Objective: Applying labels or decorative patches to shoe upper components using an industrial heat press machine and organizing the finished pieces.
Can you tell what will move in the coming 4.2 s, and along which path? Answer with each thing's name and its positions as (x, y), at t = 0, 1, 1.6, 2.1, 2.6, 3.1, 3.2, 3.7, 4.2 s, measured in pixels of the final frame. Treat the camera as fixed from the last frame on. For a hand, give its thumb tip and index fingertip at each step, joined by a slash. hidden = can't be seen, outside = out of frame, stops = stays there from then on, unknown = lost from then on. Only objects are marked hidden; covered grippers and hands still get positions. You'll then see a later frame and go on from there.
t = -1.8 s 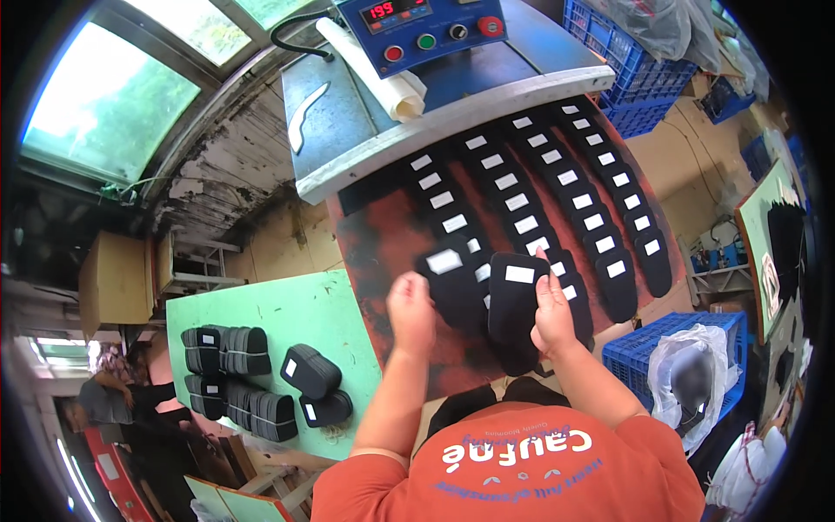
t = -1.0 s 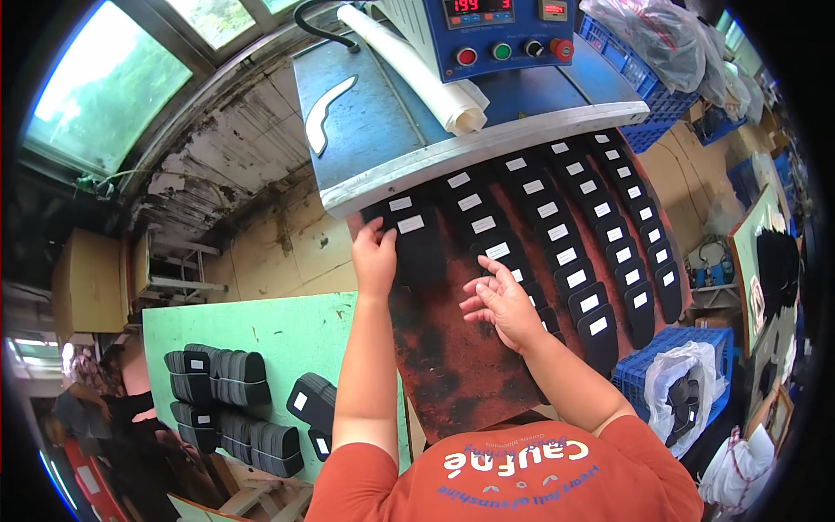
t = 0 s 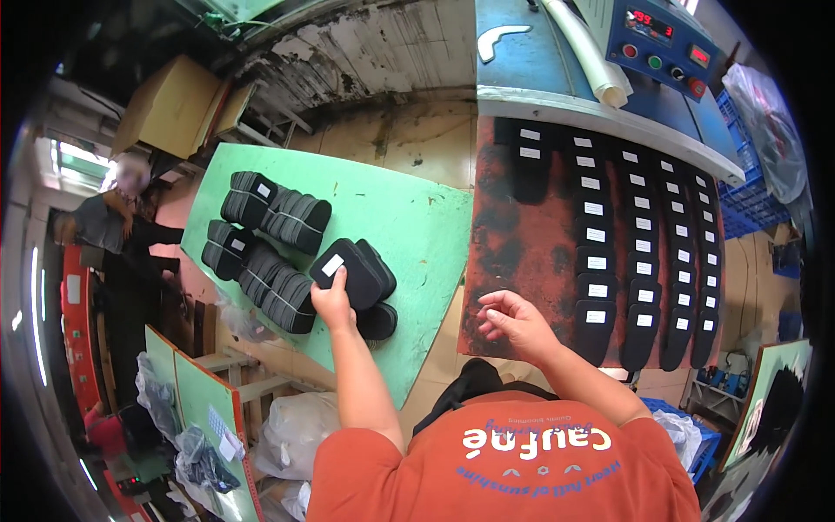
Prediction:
small stack of black uppers: (346, 270) (572, 265) (574, 261) (581, 279) (594, 284) (603, 301) (599, 307) (593, 332) (602, 360)
black upper with white label: hidden (523, 202) (534, 181) stops
black upper with white label: hidden hidden (566, 257) (531, 252) (536, 229) stops
black upper with white label: hidden hidden hidden hidden (530, 274) (537, 256) stops
black upper with white label: hidden hidden hidden hidden hidden (526, 295) (529, 297) (540, 284) (540, 284)
black upper with white label: hidden hidden hidden hidden hidden hidden hidden (514, 320) (501, 302)
left hand: (341, 268)/(332, 265) (510, 190)/(503, 181) (537, 230)/(533, 215) (506, 225)/(503, 227) (512, 244)/(509, 240) (508, 270)/(506, 262) (511, 273)/(507, 263) (519, 308)/(517, 299) (504, 301)/(500, 299)
right hand: (487, 312)/(478, 303) (592, 264)/(588, 249) (591, 258)/(584, 244) (599, 270)/(591, 258) (616, 276)/(599, 260) (625, 292)/(604, 276) (620, 296)/(603, 282) (587, 319)/(584, 304) (605, 343)/(600, 329)

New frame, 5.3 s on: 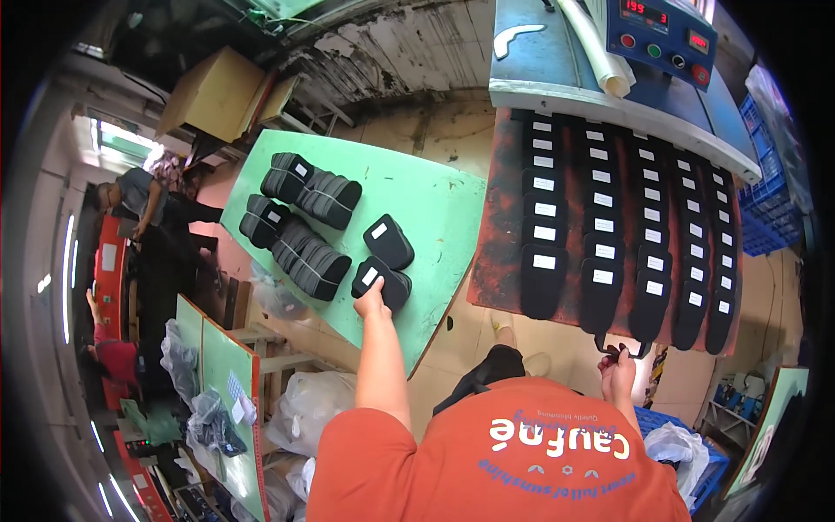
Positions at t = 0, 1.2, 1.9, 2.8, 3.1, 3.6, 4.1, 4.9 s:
red sliding press tray: (613, 228) (631, 190) hidden hidden hidden hidden hidden hidden
small stack of black uppers: (378, 281) (372, 215) stops
short stack of black uppers: (390, 292) (398, 237) stops
bundle of black uppers: (288, 177) (282, 198) (315, 151) (489, 209) (441, 222) (409, 213) stops
thick bundle of black uppers: (320, 270) (320, 270) (320, 270) (320, 270) (320, 265) (324, 273) (365, 270) (389, 213)
left hand: (377, 284)/(364, 293) (303, 218)/(271, 215) (321, 181)/(303, 160) (438, 317)/(439, 315) (333, 294)/(324, 294) (334, 315)/(322, 307) (357, 307)/(346, 301) (396, 345)/(404, 347)
right hand: (624, 350)/(616, 344) (652, 214)/(641, 212) (495, 194)/(506, 176) (497, 183)/(486, 191) (447, 197)/(451, 197) (391, 219)/(389, 230) (397, 238)/(388, 258) (461, 182)/(434, 181)

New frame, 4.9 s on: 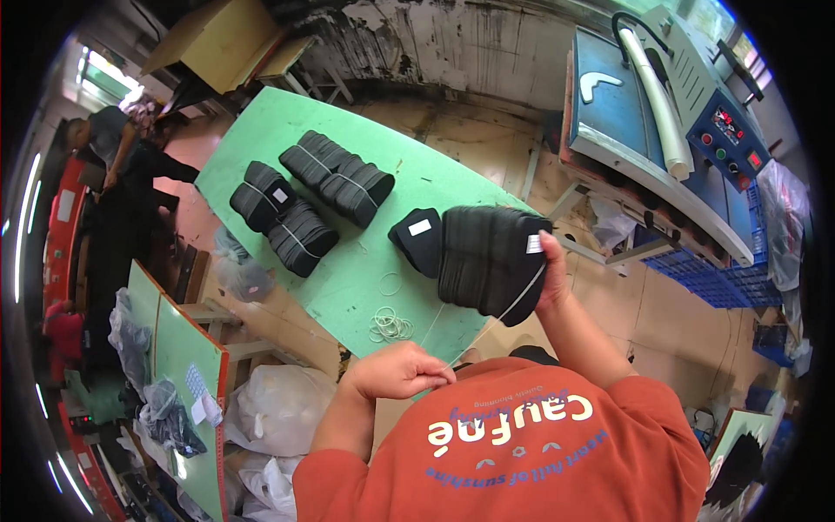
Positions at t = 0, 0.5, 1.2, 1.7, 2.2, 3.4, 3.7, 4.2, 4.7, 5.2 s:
red sliding press tray: hidden hidden (632, 214) (628, 237) (626, 272) (634, 285) stops
thick bundle of black uppers: (493, 262) (532, 256) (465, 250) stops
stack of labelled black uppers: hidden hidden hidden hidden hidden (648, 388) (660, 361) (681, 339) (696, 354) (697, 344)
rubber band: hidden hidden hidden (593, 234) (593, 248) (588, 270) stops
left hand: (443, 387)/(451, 389) (394, 293)/(389, 283) (328, 303)/(330, 294) (576, 231)/(580, 231) (584, 242)/(576, 240) (644, 379)/(647, 367) (665, 216)/(654, 204) (675, 286)/(673, 286) (698, 316)/(695, 314) (704, 289)/(694, 296)
right hand: (543, 232)/(503, 215) (542, 234)/(537, 233) (661, 249)/(652, 239) (649, 294)/(637, 289) (641, 361)/(632, 344) (643, 394)/(648, 389) (646, 370)/(661, 362) (670, 365)/(683, 345) (682, 379)/(698, 357) (670, 375)/(701, 341)

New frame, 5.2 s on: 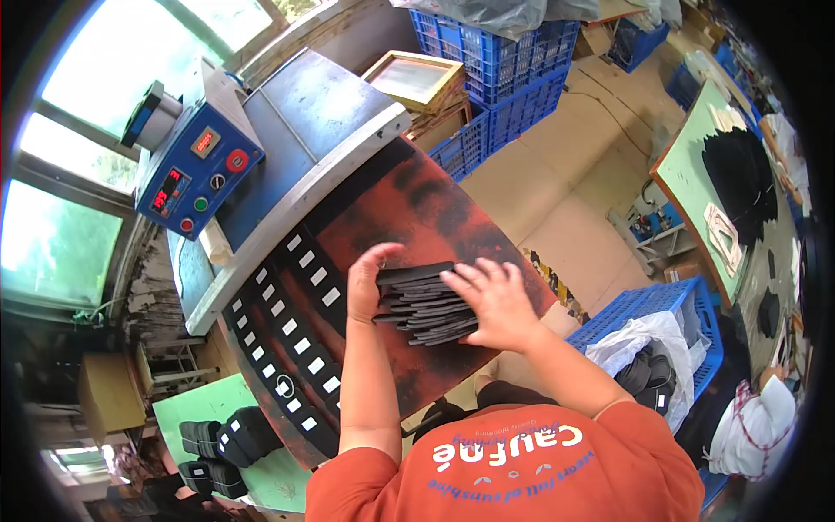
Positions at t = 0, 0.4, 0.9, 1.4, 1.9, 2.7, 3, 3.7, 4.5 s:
stack of labelled black uppers: (428, 303) (438, 299) (467, 290) (537, 388) (598, 418) (649, 351) (649, 361) stops
stack of labelled black uppers: hidden hidden hidden hidden hidden hidden hidden (360, 408) (374, 386)
rubber band: hidden hidden hidden (450, 377) (533, 405) hidden hidden hidden hidden
left hand: (368, 255)/(395, 251) (393, 250)/(427, 248) (362, 271)/(383, 249) (440, 376)/(445, 366) (515, 411)/(521, 397) (453, 375)/(453, 367) (296, 257)/(284, 265) (280, 284)/(264, 281) (272, 348)/(281, 347)
right hand: (465, 339)/(447, 277) (468, 329)/(440, 268) (476, 313)/(481, 238) (552, 371)/(522, 347) (583, 424)/(598, 370) (652, 353)/(657, 366) (496, 351)/(505, 330) (372, 421)/(377, 399) (383, 397)/(378, 373)

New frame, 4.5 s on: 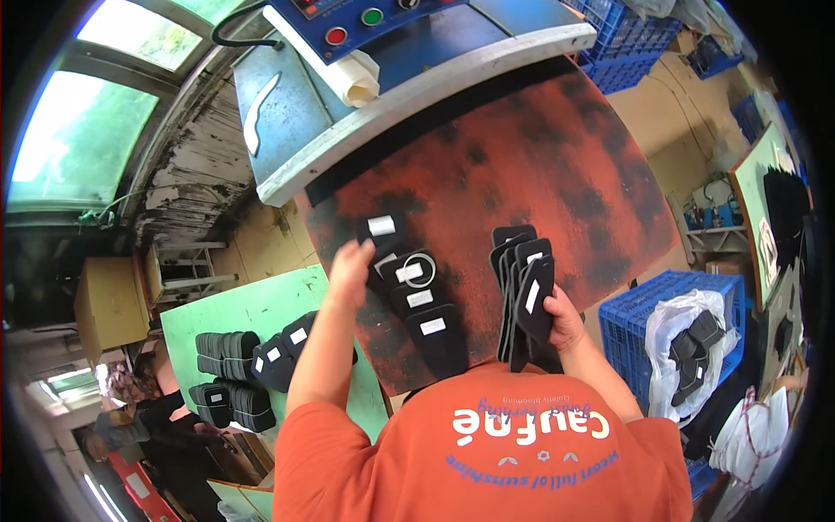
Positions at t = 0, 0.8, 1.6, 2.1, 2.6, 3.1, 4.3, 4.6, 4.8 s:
thick bundle of black uppers: (304, 339) (304, 339) (304, 339) (304, 339) (304, 339) (304, 339) (304, 339) (304, 339) (332, 323)
stack of labelled black uppers: (524, 294) (499, 288) (556, 265) (568, 251) (619, 256) (696, 330) hidden hidden hidden
rubber band: (417, 270) (417, 270) (417, 270) (417, 270) (541, 267) (654, 266) hidden hidden hidden
left hand: (369, 241)/(375, 242) (472, 291)/(455, 259) (521, 223)/(533, 207) (544, 244)/(525, 194) (563, 242)/(562, 238) (644, 235)/(656, 243) (488, 345)/(485, 335) (341, 370)/(343, 368) (350, 345)/(355, 342)
right hand: (545, 304)/(521, 280) (520, 294)/(501, 255) (558, 289)/(553, 227) (558, 280)/(557, 209) (635, 268)/(604, 237) (669, 338)/(665, 282) (699, 233)/(708, 228) (385, 282)/(376, 259) (327, 320)/(344, 282)

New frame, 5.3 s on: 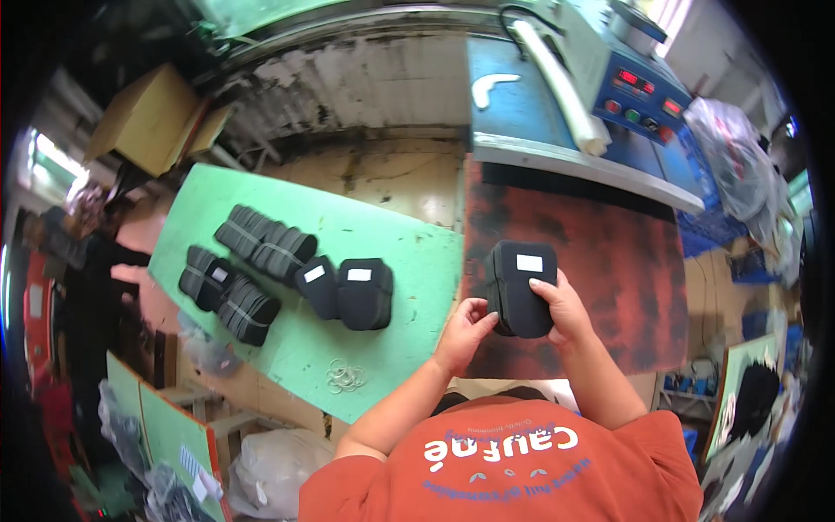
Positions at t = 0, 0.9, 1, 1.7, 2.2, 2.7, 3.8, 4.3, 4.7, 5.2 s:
thick bundle of black uppers: (523, 288) (666, 300) (676, 300) (674, 311) (684, 306) (685, 307) (693, 330) (695, 343) (694, 351) (693, 368)
black upper with white label: hidden hidden hidden hidden hidden hidden (660, 320) (671, 307) stops
left hand: (487, 313)/(486, 306) (644, 301)/(646, 276) (656, 290)/(657, 278) (649, 235)/(644, 228) (649, 238)/(647, 224) (657, 263)/(652, 250) (654, 303)/(651, 291) (653, 322)/(650, 310) (664, 340)/(666, 330) (652, 334)/(651, 325)
right hand: (529, 284)/(533, 262) (662, 310)/(658, 288) (672, 309)/(666, 290) (674, 319)/(663, 304) (682, 312)/(673, 300) (684, 312)/(677, 303) (694, 332)/(683, 320) (696, 344)/(687, 333) (687, 351)/(680, 339) (692, 367)/(690, 358)

